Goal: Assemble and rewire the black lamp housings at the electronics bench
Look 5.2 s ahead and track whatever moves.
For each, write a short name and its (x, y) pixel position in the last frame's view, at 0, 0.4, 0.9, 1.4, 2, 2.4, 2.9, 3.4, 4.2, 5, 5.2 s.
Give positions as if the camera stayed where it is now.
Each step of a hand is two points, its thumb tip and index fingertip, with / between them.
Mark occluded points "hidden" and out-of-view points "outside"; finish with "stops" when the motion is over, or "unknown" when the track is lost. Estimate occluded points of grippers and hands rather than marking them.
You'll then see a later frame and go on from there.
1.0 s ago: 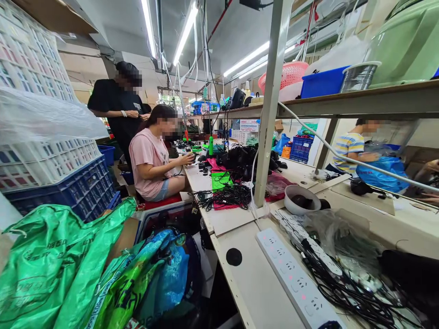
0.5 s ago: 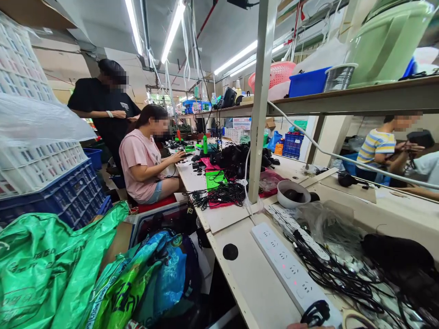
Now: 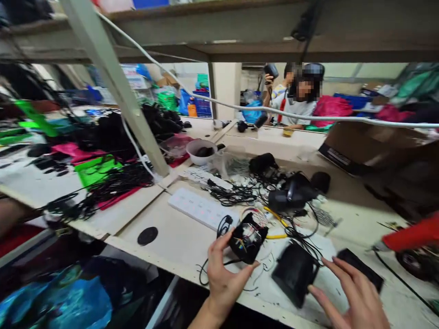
black lamp housing with wiring and power cord: (248, 239) (261, 262) (259, 261) (259, 255) (259, 254) (260, 257) (260, 257) (259, 254) (258, 251) (262, 253) (262, 253)
black housing cover half: (296, 272) (295, 270) (293, 268) (293, 268) (292, 269) (304, 258) (297, 263) (300, 263) (300, 263) (295, 270) (297, 267)
left hand: (250, 258)/(229, 234) (263, 280)/(245, 253) (264, 281)/(243, 253) (263, 275)/(241, 248) (264, 274)/(243, 248) (265, 277)/(246, 249) (264, 277)/(245, 247) (256, 276)/(243, 246) (255, 274)/(242, 247) (268, 272)/(247, 245) (267, 271)/(247, 244)
right hand: (318, 288)/(323, 261) (298, 293)/(308, 256) (293, 296)/(299, 258) (293, 296)/(296, 249) (292, 290)/(293, 250) (298, 280)/(307, 245) (293, 284)/(297, 247) (276, 283)/(260, 271) (270, 291)/(255, 271) (295, 298)/(298, 252) (300, 291)/(304, 249)

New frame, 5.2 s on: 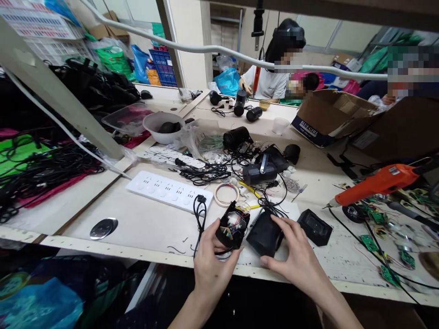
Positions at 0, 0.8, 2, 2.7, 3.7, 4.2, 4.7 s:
black housing cover half: (265, 233) (252, 222) (240, 221) stops
right hand: (267, 251)/(272, 216) (252, 243)/(260, 206) (244, 241)/(250, 206) (243, 241)/(250, 205) (242, 242)/(249, 209) (243, 241)/(249, 209) (242, 243)/(245, 212)

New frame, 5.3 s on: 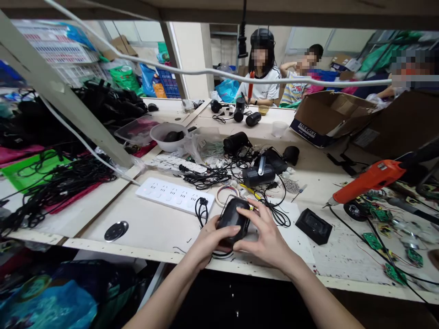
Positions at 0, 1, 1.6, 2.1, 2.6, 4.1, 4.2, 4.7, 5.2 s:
black lamp housing with wiring and power cord: (230, 228) (235, 235) (254, 224) (229, 219) (230, 221) (250, 217) (251, 218) (266, 231) (262, 232)
black housing cover half: (234, 220) (236, 230) (254, 219) (230, 216) (231, 217) (251, 214) (252, 214) (267, 227) (264, 229)
left hand: (236, 224)/(230, 217) (242, 238)/(238, 221) (254, 218)/(251, 214) (226, 217)/(225, 220) (222, 219)/(222, 222) (241, 213)/(242, 217) (244, 214)/(244, 218) (264, 227)/(256, 226) (263, 228)/(250, 221)
right hand: (236, 239)/(241, 207) (237, 223)/(239, 208) (263, 197)/(256, 199) (260, 216)/(263, 236) (250, 207)/(257, 226) (263, 247)/(268, 228) (257, 256)/(258, 234) (292, 252)/(285, 244) (280, 257)/(278, 243)

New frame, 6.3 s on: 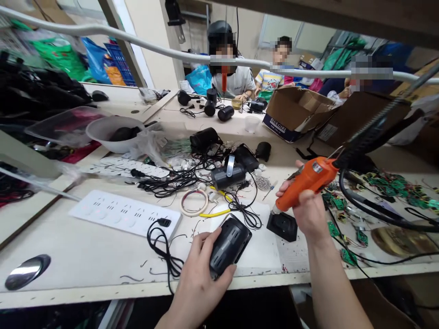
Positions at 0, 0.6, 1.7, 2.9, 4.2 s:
orange electric screwdriver: (306, 184) (292, 203) (310, 206) (319, 234) (275, 255)
left hand: (228, 262)/(222, 231) (231, 272)/(218, 234) (150, 240)/(157, 237) (221, 266)/(213, 232) (227, 261)/(218, 232)
right hand: (309, 188)/(296, 167) (322, 205)/(278, 181) (337, 206)/(291, 190) (378, 257)/(285, 205) (260, 252)/(242, 238)

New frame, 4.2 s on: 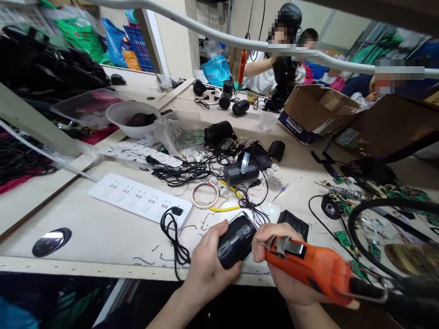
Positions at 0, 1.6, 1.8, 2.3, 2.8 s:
black lamp housing with wiring and power cord: (237, 242) (223, 258) (226, 258) (233, 247) (232, 248)
black housing cover half: (237, 238) (223, 254) (226, 253) (234, 242) (233, 243)
orange electric screwdriver: (307, 266) hidden (266, 235) (315, 299) (277, 280)
left hand: (233, 258)/(227, 228) (233, 264)/(227, 236) stops

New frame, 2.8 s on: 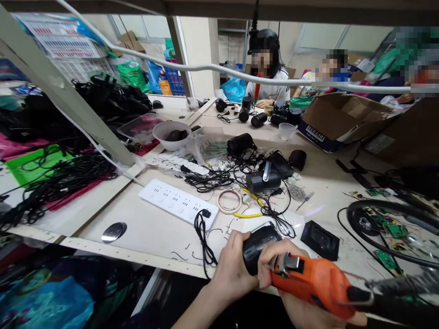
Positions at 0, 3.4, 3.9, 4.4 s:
orange electric screwdriver: (310, 280) (381, 196) stops

